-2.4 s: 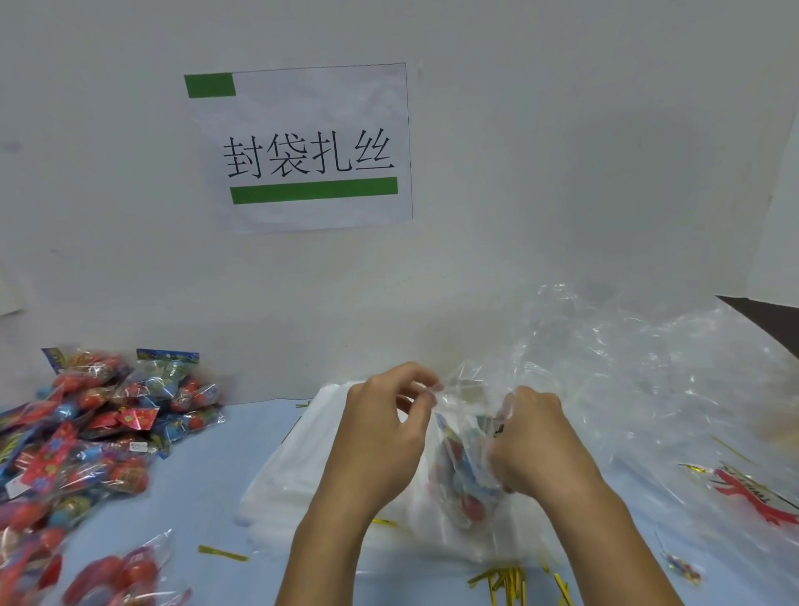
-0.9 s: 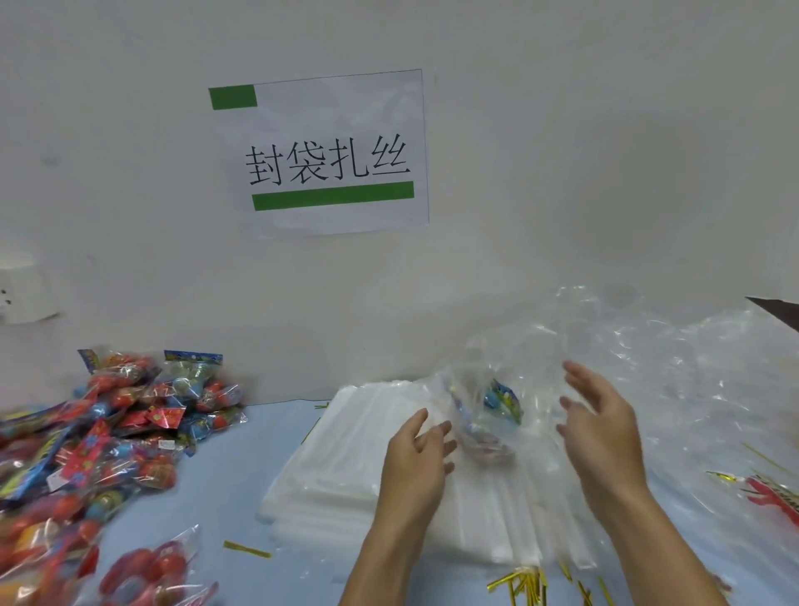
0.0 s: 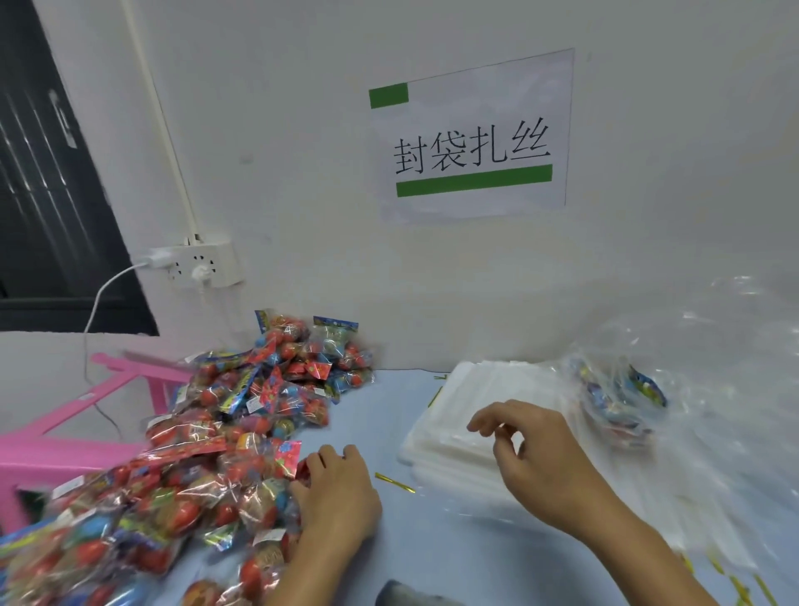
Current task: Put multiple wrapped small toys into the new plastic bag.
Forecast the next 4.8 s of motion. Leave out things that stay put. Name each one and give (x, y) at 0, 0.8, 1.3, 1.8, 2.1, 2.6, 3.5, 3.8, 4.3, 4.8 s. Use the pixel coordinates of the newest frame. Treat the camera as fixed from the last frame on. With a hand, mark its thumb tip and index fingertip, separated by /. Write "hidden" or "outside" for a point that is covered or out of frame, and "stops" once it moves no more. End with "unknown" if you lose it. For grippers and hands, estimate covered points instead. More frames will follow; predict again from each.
packet of red toys with red header: (303, 472) (494, 405) (508, 417) (517, 424) (533, 415) (545, 429) (498, 432) (544, 433) (527, 444) (528, 441)
packet of blue, purple and red toys with red header: (295, 404) (295, 404) (290, 392) (333, 352) (481, 363) (539, 373) (514, 405) (510, 397) (518, 407) (527, 406)
left hand: (361, 481)/(353, 456) (442, 357)/(472, 387) (311, 397)/(293, 404) (331, 350)/(338, 344) (476, 350)/(476, 342) (559, 414)/(560, 397) (487, 377)/(493, 388) (511, 378)/(490, 371) (494, 375)/(504, 396) (469, 372)/(503, 399)
right hand: (502, 437)/(469, 440) (467, 404)/(455, 397) (496, 410)/(480, 423) (525, 390)/(493, 401) (527, 394)/(500, 402) (544, 390)/(510, 390) (527, 407)/(505, 379) (519, 380)/(502, 391) (519, 381)/(518, 389) (505, 393)/(521, 386)

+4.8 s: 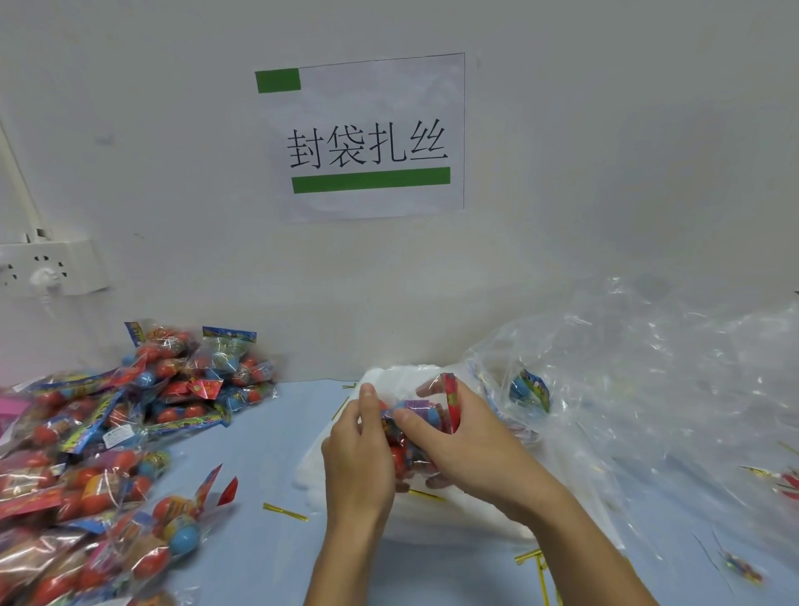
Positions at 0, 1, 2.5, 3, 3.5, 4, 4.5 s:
clear plastic bag with toys: (514, 397) (514, 397) (501, 389) (487, 403) (523, 354) (511, 418) (517, 414)
packet of red toys with red header: (404, 460) (399, 429) (502, 416) (525, 425) (518, 417) (512, 409) (542, 404)
packet of blue, purple and red toys with red header: (421, 415) (420, 381) (534, 367) (541, 382) (523, 398) (554, 363) (582, 360)
left hand: (360, 382)/(398, 409) (362, 368)/(390, 363) (476, 395)/(495, 361) (457, 394)/(450, 375) (491, 407)/(532, 343) (459, 415)/(455, 392) (451, 392)/(458, 394)
right hand: (392, 405)/(412, 395) (401, 380)/(422, 363) (487, 371)/(515, 367) (506, 379)/(533, 367) (486, 402)/(499, 403) (513, 365)/(517, 369) (542, 355)/(556, 366)

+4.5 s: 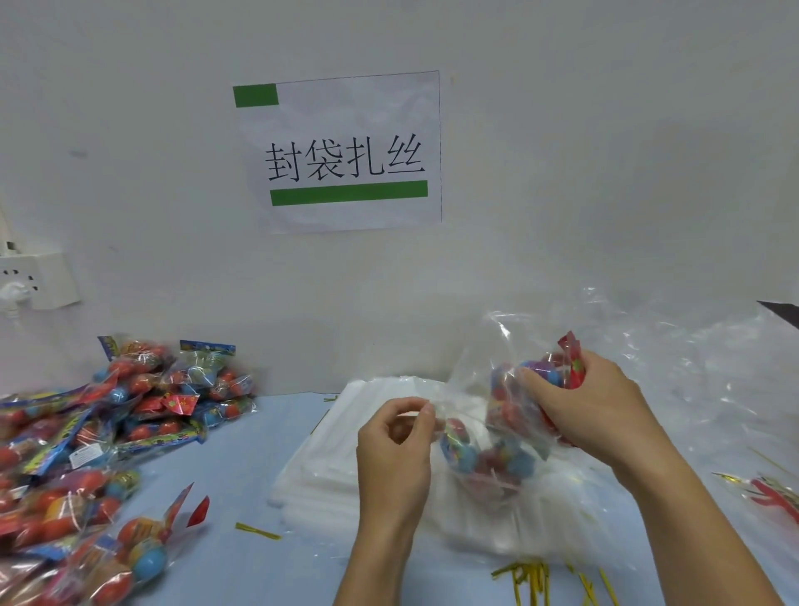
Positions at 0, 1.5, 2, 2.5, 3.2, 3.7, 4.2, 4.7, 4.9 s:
clear plastic bag with toys: (493, 425) (525, 451) (456, 413) (497, 434) (490, 432) (486, 430) (492, 431) (502, 431) (500, 432)
packet of blue, purple and red toys with red header: (539, 372) (506, 427) (481, 394) (500, 406) (502, 399) (495, 408) (486, 419) (484, 420) (483, 432)
left hand: (425, 404)/(432, 406) (496, 395)/(515, 407) (554, 408)/(554, 425) (435, 387)/(451, 395) (429, 440)/(436, 440) (427, 445)/(436, 447) (435, 438)/(446, 437) (454, 441)/(471, 430) (436, 443)/(444, 432)
right hand: (514, 366)/(528, 376) (473, 449)/(475, 440) (526, 416)/(505, 418) (482, 401)/(500, 405) (481, 399)/(503, 395) (464, 413)/(479, 388) (492, 443)/(485, 439) (464, 434)/(473, 444) (462, 418)/(463, 426)

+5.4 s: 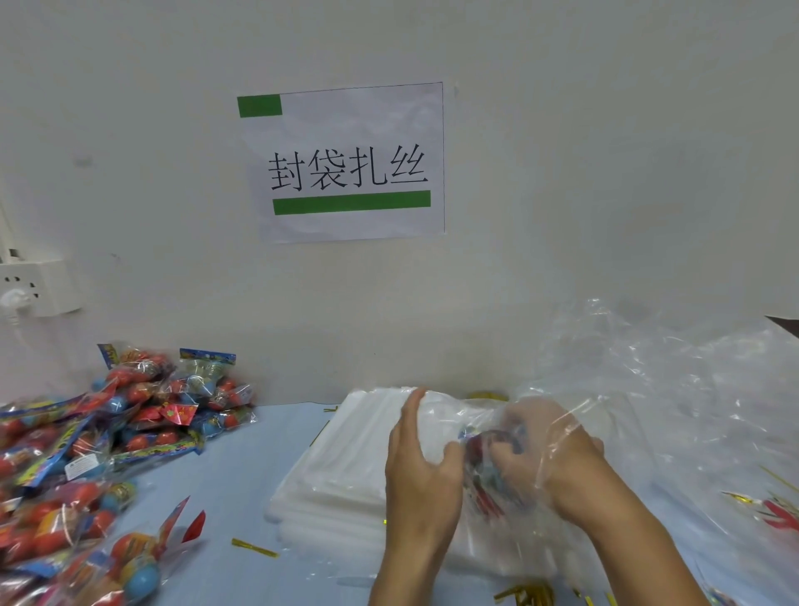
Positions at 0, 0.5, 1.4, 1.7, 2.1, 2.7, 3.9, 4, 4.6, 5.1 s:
clear plastic bag with toys: (509, 465) (508, 474) (528, 486) (502, 477) (500, 467) (489, 467) (489, 441) (484, 452) (492, 455) (494, 465)
packet of blue, purple and red toys with red header: (497, 456) (502, 483) (528, 477) (513, 460) (513, 460) hidden hidden hidden hidden hidden
left hand: (457, 438)/(440, 386) (410, 437)/(422, 449) (504, 411)/(514, 414) (441, 377)/(453, 387) (443, 375)/(421, 383) (409, 390)/(396, 394) (407, 363)/(420, 366) (418, 375)/(428, 371) (523, 482)/(459, 371) (436, 367)/(422, 360)
right hand: (479, 432)/(497, 451) (466, 466)/(492, 472) (516, 431)/(505, 452) (507, 424)/(507, 439) (549, 487)/(516, 428) (517, 384)/(524, 414) (527, 390)/(547, 402) (520, 394)/(540, 410) (534, 405)/(530, 363) (548, 372)/(537, 374)

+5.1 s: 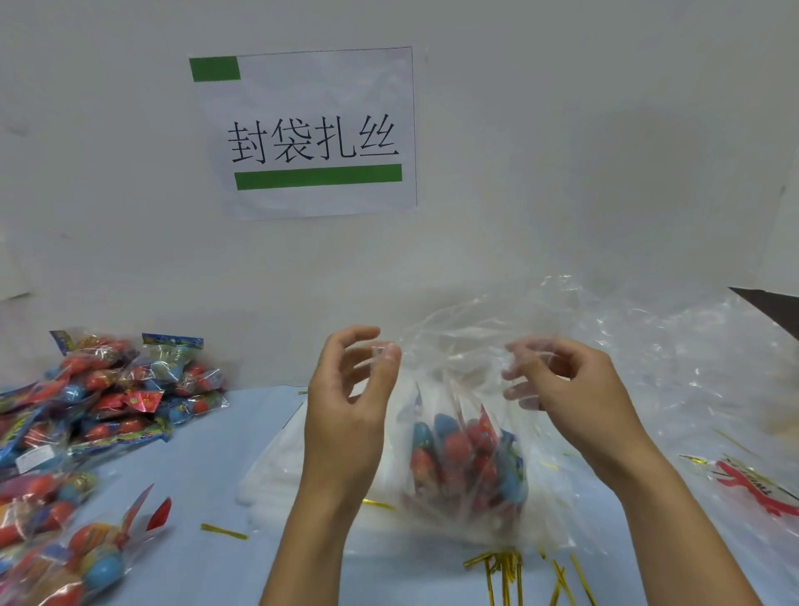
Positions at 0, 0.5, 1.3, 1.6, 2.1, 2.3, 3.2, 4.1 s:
clear plastic bag with toys: (462, 437) (458, 438) (458, 438) (454, 441) (466, 447) (472, 456) (459, 464) (453, 501)
left hand: (402, 341)/(389, 335) (366, 306)/(375, 309) (347, 282)/(344, 299) (352, 310)/(354, 303) (387, 351)/(396, 343) (413, 341)/(428, 345) (367, 344)/(419, 339) (366, 358)/(408, 323)
right hand: (517, 346)/(506, 348) (512, 353)/(503, 355) (516, 347)/(505, 350) (516, 347)/(502, 359) (526, 359)/(507, 323) (594, 301)/(536, 258) (476, 389)/(444, 419) (422, 429)/(424, 427)

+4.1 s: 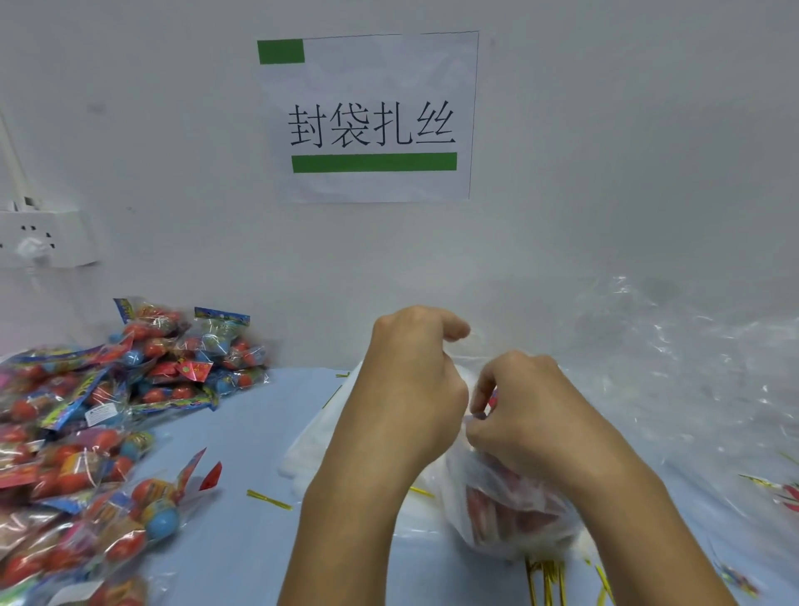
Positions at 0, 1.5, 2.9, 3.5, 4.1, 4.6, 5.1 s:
clear plastic bag with toys: (506, 494) (510, 497) (546, 475) (452, 495) (493, 508) (528, 422) (528, 408)
left hand: (424, 344)/(467, 313) (412, 320)/(452, 291) (515, 349)/(528, 345) (500, 340)/(490, 372) (562, 343)/(573, 373) (547, 417)/(494, 309) (544, 491)/(513, 341)
right hand: (474, 419)/(476, 418) (497, 417)/(466, 411) (517, 303)/(506, 296) (395, 465)/(403, 460) (443, 409)/(421, 364) (578, 343)/(538, 342) (559, 345)/(526, 342)

